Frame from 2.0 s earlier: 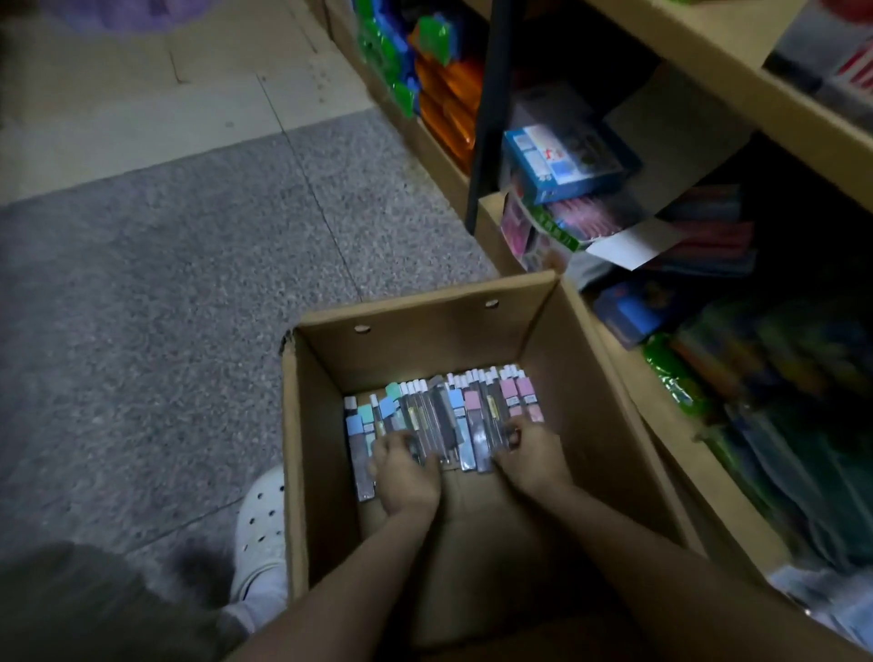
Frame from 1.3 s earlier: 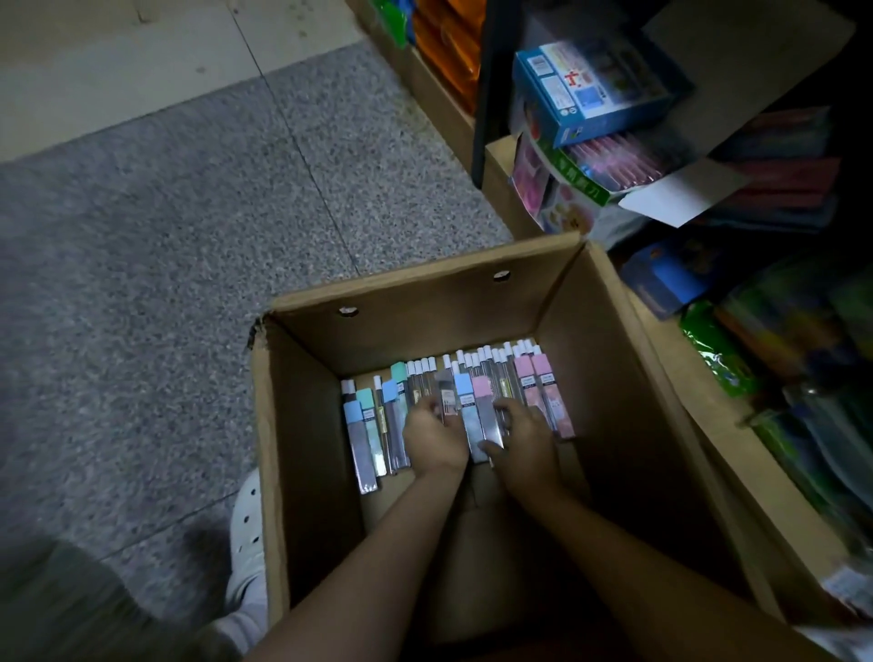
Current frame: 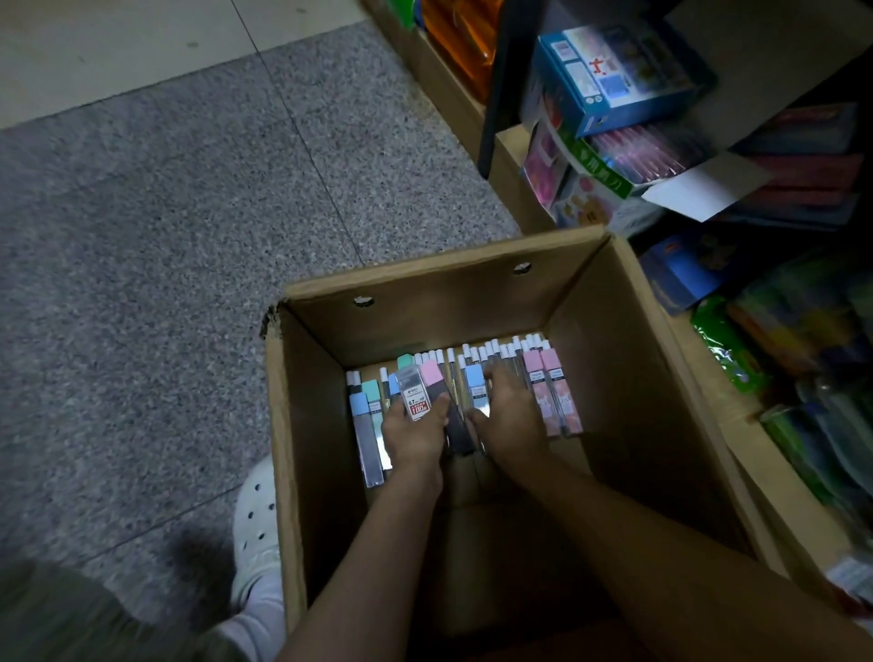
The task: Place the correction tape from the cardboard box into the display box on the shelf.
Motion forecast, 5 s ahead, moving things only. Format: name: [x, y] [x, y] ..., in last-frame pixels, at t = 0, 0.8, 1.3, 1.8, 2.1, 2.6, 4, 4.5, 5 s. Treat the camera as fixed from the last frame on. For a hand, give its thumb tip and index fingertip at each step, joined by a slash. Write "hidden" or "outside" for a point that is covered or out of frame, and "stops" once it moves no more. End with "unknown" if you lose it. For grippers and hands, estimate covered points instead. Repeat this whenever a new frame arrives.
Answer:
blue-capped slim case: [479, 392] [814, 362] hidden hidden hidden hidden hidden hidden hidden
pink-capped slim case: [445, 405] [702, 281] outside outside outside outside hidden hidden hidden
grey case with red and white label: [415, 394] [692, 226] hidden hidden hidden hidden hidden hidden outside
left hand: [444, 395]/[431, 388] [749, 296]/[731, 247] unknown
right hand: [468, 409]/[485, 370] [766, 343]/outside unknown

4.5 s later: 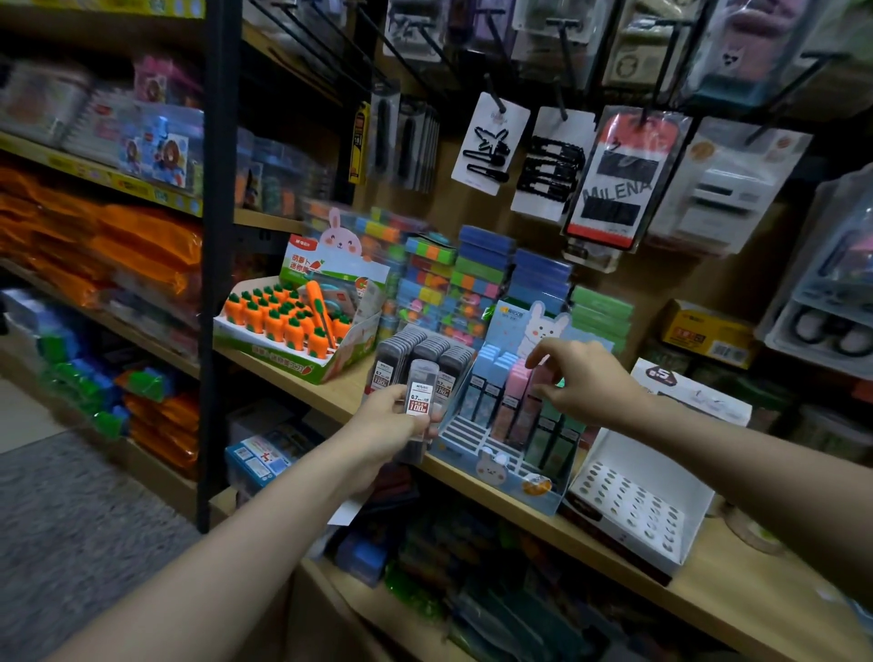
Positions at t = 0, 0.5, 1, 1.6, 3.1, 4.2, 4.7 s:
grey case with red and white label: [419, 401] [407, 404] [418, 404] [453, 354] hidden hidden hidden
left hand: [421, 420]/[433, 410] [415, 422]/[424, 400] [426, 407]/[436, 408] [402, 398]/[353, 364] outside outside outside
right hand: [538, 382]/[526, 365] [528, 395]/[534, 377] [514, 376]/[518, 354] [459, 322]/[470, 312] outside outside outside

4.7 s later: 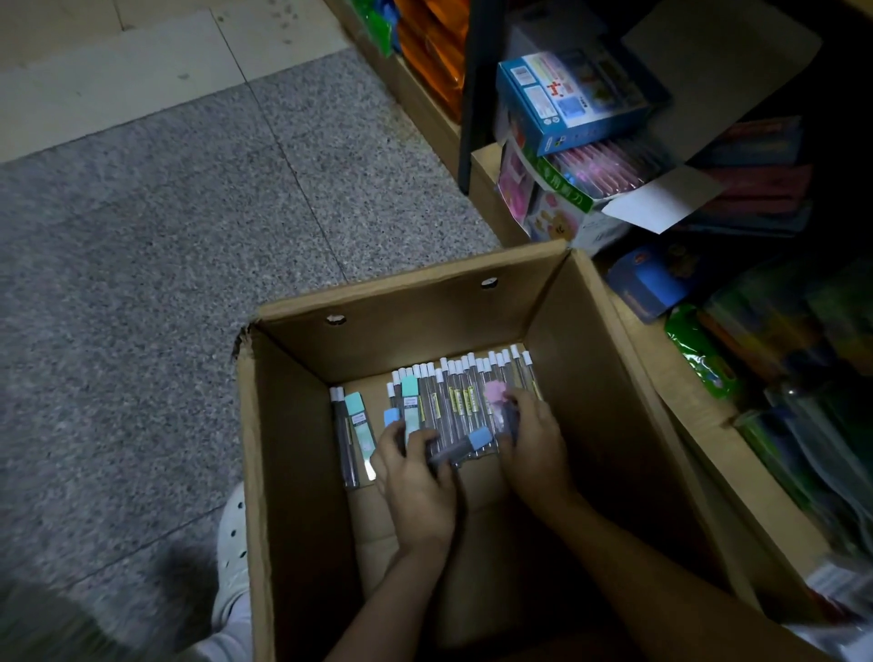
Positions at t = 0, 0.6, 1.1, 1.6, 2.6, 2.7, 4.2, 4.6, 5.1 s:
pink-capped slim case: [505, 408] [509, 423] [653, 427] hidden hidden hidden hidden hidden hidden
pink-capped slim case: [495, 407] [494, 407] [602, 372] hidden hidden hidden hidden hidden hidden
blue-capped slim case: [458, 449] [464, 432] [579, 485] hidden hidden hidden hidden hidden hidden
left hand: [440, 459]/[440, 432] [461, 425]/[454, 410] [582, 364]/[576, 353] unknown
right hand: [503, 432]/[505, 393] [501, 433]/[506, 410] [556, 398]/[566, 352] unknown

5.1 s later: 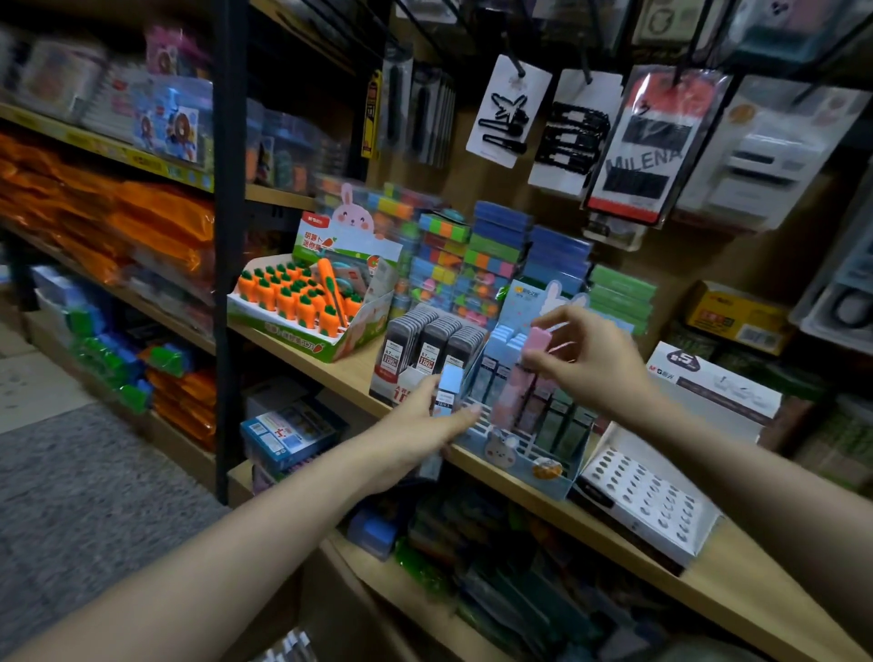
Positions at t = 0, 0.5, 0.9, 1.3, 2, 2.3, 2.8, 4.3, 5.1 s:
pink-capped slim case: [520, 379] [539, 389] [540, 398] hidden hidden hidden hidden hidden hidden
blue-capped slim case: [443, 405] [434, 417] [444, 416] [458, 409] [494, 365] [484, 364] [478, 377] hidden hidden
left hand: [480, 402]/[474, 385] [445, 409]/[455, 392] [454, 411]/[465, 394] [466, 408]/[477, 401] [449, 413]/[433, 412] [465, 420]/[443, 423] [479, 421]/[451, 411] outside outside
right hand: [520, 357]/[531, 332] [537, 382]/[547, 359] [542, 392]/[551, 371] [505, 374]/[507, 347] [495, 341]/[506, 326] [483, 340]/[495, 324] [484, 351]/[491, 333] outside outside

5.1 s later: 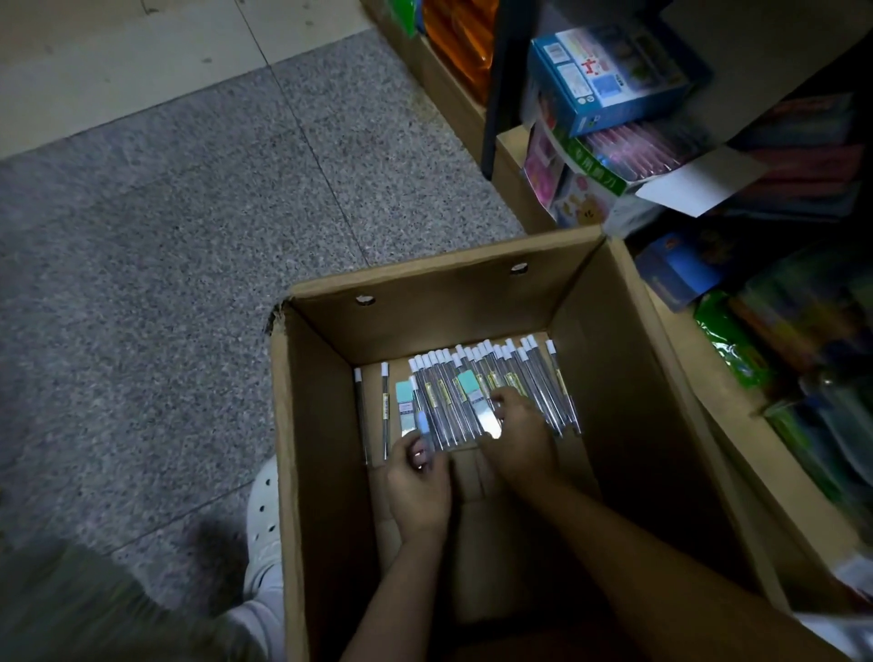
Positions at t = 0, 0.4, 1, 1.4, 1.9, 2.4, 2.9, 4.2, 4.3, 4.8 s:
green-capped slim case: [479, 404] [497, 417] [505, 432] [504, 441] [627, 371] hidden hidden hidden hidden hidden
green-capped slim case: [406, 408] [406, 408] [420, 416] [438, 429] [623, 423] hidden hidden hidden hidden hidden
blue-capped slim case: [421, 441] [416, 431] [388, 424] [404, 427] [519, 335] hidden hidden hidden hidden hidden
left hand: [433, 454]/[422, 435] [424, 433]/[415, 426] [424, 421]/[395, 425] [429, 426]/[416, 427] [573, 347]/[572, 330] unknown
right hand: [483, 425]/[491, 395] [503, 449]/[505, 431] [501, 455]/[507, 437] [501, 469]/[504, 448] [606, 420]/[652, 276] unknown

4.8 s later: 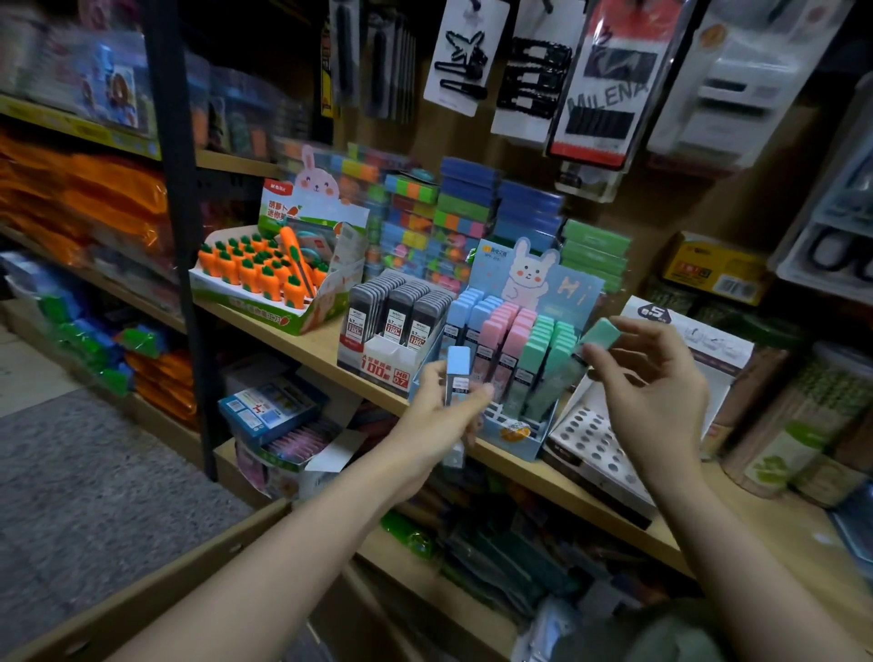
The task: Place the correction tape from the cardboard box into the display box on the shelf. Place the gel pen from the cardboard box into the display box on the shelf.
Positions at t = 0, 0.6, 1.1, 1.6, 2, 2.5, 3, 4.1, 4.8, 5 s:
green-capped slim case: [572, 367] [558, 383] [549, 382] hidden hidden hidden hidden hidden hidden hidden
blue-capped slim case: [456, 403] [458, 400] [457, 393] [457, 352] [466, 334] [465, 342] [468, 344] hidden hidden hidden
left hand: [488, 386]/[473, 369] [465, 402]/[468, 378] [464, 391]/[463, 369] [453, 364]/[446, 343] [439, 369]/[408, 345] [446, 382]/[410, 343] [447, 387]/[411, 343] [509, 498]/[520, 420] [486, 502]/[509, 445] [330, 553]/[334, 528]
right hand: [582, 350]/[608, 322] [565, 367]/[578, 343] [551, 379]/[565, 348] [468, 320]/[475, 300] [479, 292]/[489, 280] [478, 311]/[479, 302] [476, 319]/[484, 311] [559, 475]/[564, 426] [552, 475]/[546, 421] [394, 585]/[386, 573]

